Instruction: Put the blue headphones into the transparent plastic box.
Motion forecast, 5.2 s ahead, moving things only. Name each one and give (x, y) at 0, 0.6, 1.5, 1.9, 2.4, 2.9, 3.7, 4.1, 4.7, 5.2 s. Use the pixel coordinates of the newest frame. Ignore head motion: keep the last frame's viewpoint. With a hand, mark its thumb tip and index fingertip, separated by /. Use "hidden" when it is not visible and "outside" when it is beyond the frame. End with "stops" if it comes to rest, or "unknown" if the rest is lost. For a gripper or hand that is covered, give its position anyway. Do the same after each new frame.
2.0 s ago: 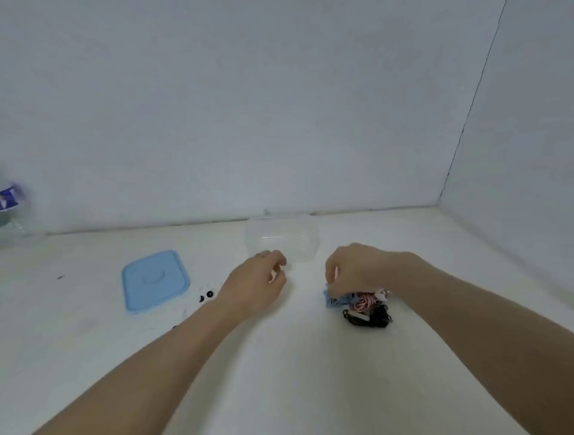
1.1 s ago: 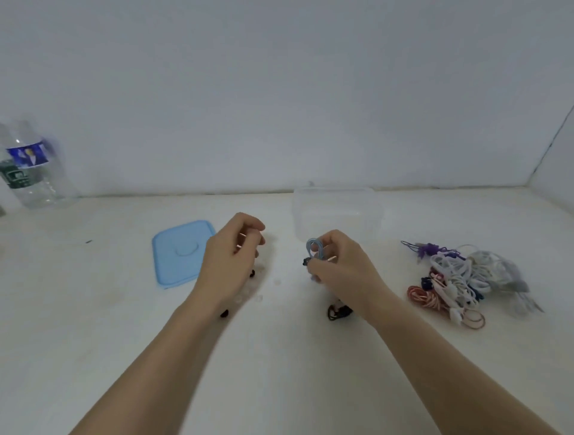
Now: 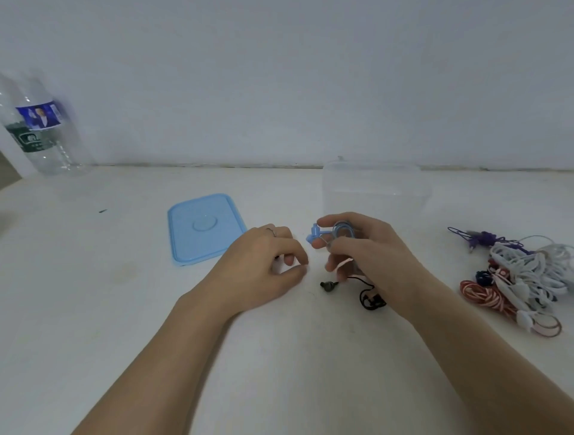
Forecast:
blue earphones: (335, 233) (340, 237) (342, 240) (340, 240) (341, 239) (341, 240) (346, 245) (346, 247) (346, 245) (345, 240)
translucent ear tip: (304, 252) (302, 239) (308, 245) (307, 245) (309, 245) hidden hidden hidden hidden hidden
left hand: (305, 266)/(308, 265) (298, 241)/(300, 241) (307, 247)/(308, 245) (306, 250)/(306, 245) (304, 252)/(312, 243) (311, 249)/(316, 241) (317, 252)/(319, 244) (318, 254)/(319, 242) (317, 247)/(321, 243) (303, 249)/(318, 237)
right hand: (331, 247)/(318, 226) (322, 234)/(320, 227) (320, 239)/(319, 239) (322, 238)/(315, 232) (318, 238)/(319, 239) (319, 240)/(320, 244) (331, 241)/(331, 250) (331, 243)/(329, 251) (327, 242)/(327, 248) (329, 237)/(325, 242)

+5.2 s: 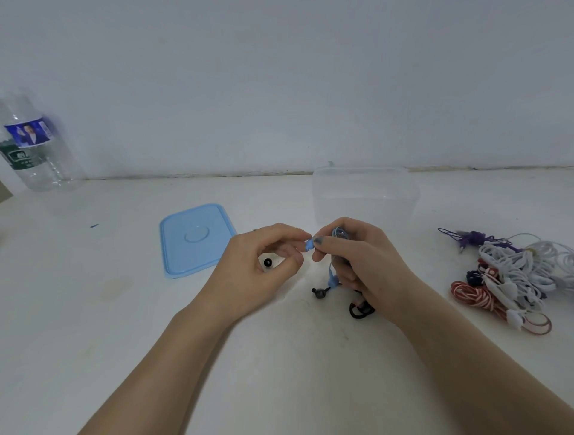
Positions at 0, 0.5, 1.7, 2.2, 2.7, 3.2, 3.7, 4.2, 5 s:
left hand: (294, 257)/(308, 244) (303, 273)/(308, 275) (299, 248)/(302, 246) (295, 245)/(303, 244) (299, 249)/(304, 244) (301, 244)/(296, 241) (303, 243)/(298, 242) (303, 245)/(296, 242) (304, 239)/(304, 235)

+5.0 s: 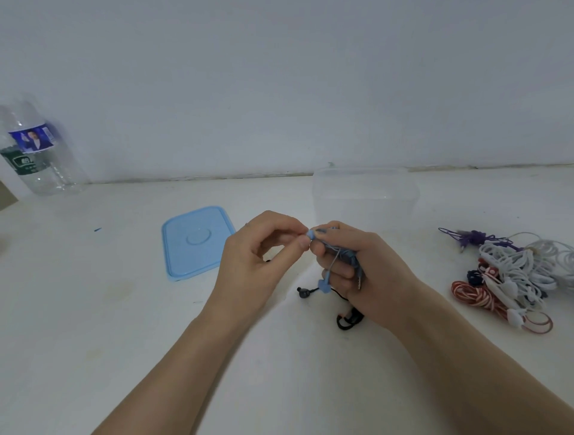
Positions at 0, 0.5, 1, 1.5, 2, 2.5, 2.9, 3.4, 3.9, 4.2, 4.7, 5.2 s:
blue earphones: (339, 256) (337, 259) (339, 257) (338, 258) (341, 259) (341, 259) (341, 261) (329, 260) (326, 248) stops
left hand: (305, 240)/(304, 236) (302, 239)/(303, 238) (303, 239)/(304, 240) (305, 235)/(304, 239) (305, 232)/(307, 234) (308, 238)/(308, 240) (306, 235)/(305, 238) (297, 240)/(297, 243) (298, 240)/(295, 238) (295, 240)/(291, 243) (295, 231)/(300, 231) (297, 234)/(299, 235)
right hand: (315, 237)/(315, 241) (311, 235)/(311, 242) (313, 235)/(311, 240) (315, 233)/(313, 240) (316, 233)/(324, 246) (316, 235)/(332, 249) (315, 236)/(329, 246) (306, 238)/(304, 245) (313, 236)/(304, 243) (307, 239)/(304, 247) (309, 235)/(308, 242) (310, 236)/(306, 242)

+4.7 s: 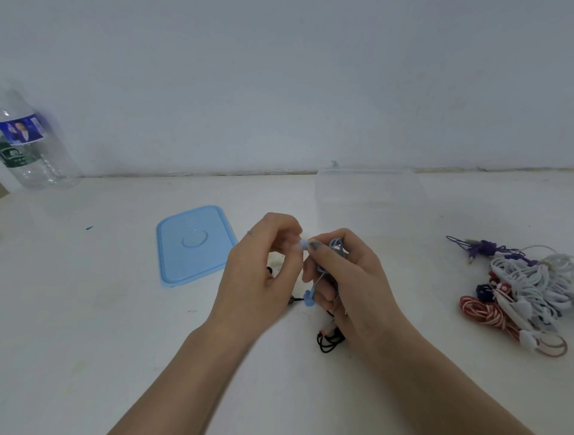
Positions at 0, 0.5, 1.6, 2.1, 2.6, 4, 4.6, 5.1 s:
blue earphones: (329, 256) (329, 257) (326, 253) (327, 253) (324, 257) (332, 263) (339, 275) (342, 276)
translucent ear tip: hidden hidden (281, 308) (286, 303) (295, 268) (301, 257) (307, 248) (311, 247)
left hand: (296, 240)/(301, 242) (298, 244)/(300, 245) (279, 249)/(286, 249) (280, 302)/(286, 300) (295, 272)/(292, 268) (302, 258)/(293, 256) (302, 251)/(304, 249) (306, 252)/(311, 247)
right hand: (311, 245)/(309, 253) (311, 246)/(308, 252) (305, 253)/(308, 258) (314, 256)/(306, 255) (310, 258)/(300, 257) (310, 255)/(313, 258) (309, 250)/(310, 255) (312, 248)/(311, 251)

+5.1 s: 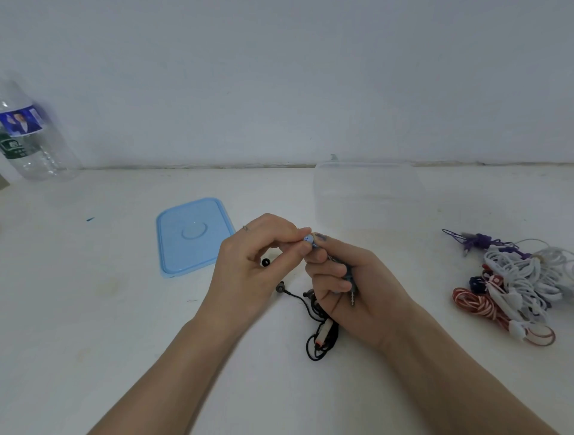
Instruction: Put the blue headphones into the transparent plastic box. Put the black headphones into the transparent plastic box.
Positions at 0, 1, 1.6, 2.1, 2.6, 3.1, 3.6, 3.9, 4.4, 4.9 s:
blue earphones: (337, 267) (354, 243) (351, 172) (329, 203) stops
black earphones: (323, 333) (323, 333) (323, 333) (323, 333) (323, 333) (311, 335) (314, 338) (325, 309) (371, 294) (362, 302)
black ear tip: hidden hidden (221, 309) (221, 309) hidden hidden hidden hidden hidden (325, 252)
black ear tip: hidden hidden (235, 309) (235, 309) (235, 309) (235, 309) (261, 299) (278, 293) (340, 252) (337, 249)
left hand: (302, 243)/(308, 239) (322, 208)/(317, 216) (329, 169)/(324, 167) (291, 177)/(297, 187) (242, 313)/(241, 291) (220, 305)/(224, 297) (235, 300)/(236, 307) (269, 286)/(274, 297) (331, 253)/(335, 254) (333, 252)/(338, 248)
right hand: (308, 240)/(308, 243) (325, 208)/(329, 218) (351, 152)/(345, 167) (330, 166)/(327, 163) (287, 297)/(301, 282) (279, 295)/(286, 285) (285, 275)/(299, 284) (322, 257)/(323, 247) (355, 239)/(351, 243) (355, 240)/(354, 247)

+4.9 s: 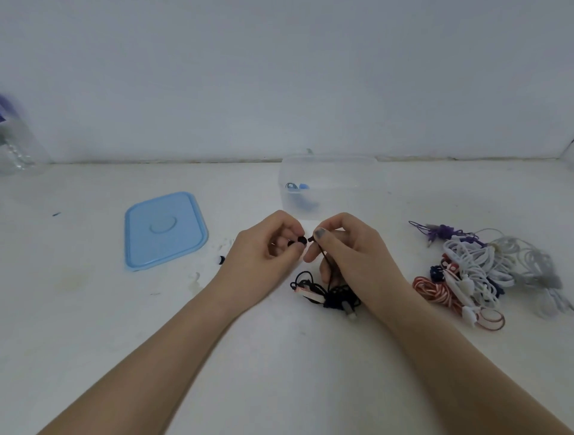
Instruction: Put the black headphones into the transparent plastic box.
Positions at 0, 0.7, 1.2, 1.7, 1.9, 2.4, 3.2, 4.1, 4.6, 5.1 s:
black earphones: (326, 292) (329, 288) (340, 280) (348, 280) (351, 281) (336, 285) (319, 284) (329, 287) (327, 289) (325, 292)
black ear tip: (291, 243) (297, 241) (294, 238) (299, 238) (301, 237) (293, 234) (292, 228) (289, 234) (285, 234) (281, 234)
left hand: (299, 244)/(303, 239) (303, 247)/(309, 238) (304, 244)/(309, 240) (305, 248)/(309, 243) (310, 248)/(314, 240) (307, 244)/(309, 234) (299, 237)/(307, 226) (301, 241)/(308, 233) (298, 241)/(306, 235) (300, 237)/(300, 242)
right hand: (319, 231)/(318, 238) (319, 229)/(319, 241) (319, 233)/(319, 238) (318, 239)/(331, 249) (322, 237)/(335, 246) (315, 233)/(325, 247) (311, 231)/(314, 235) (312, 232)/(322, 250) (307, 234)/(321, 254) (307, 234)/(312, 256)

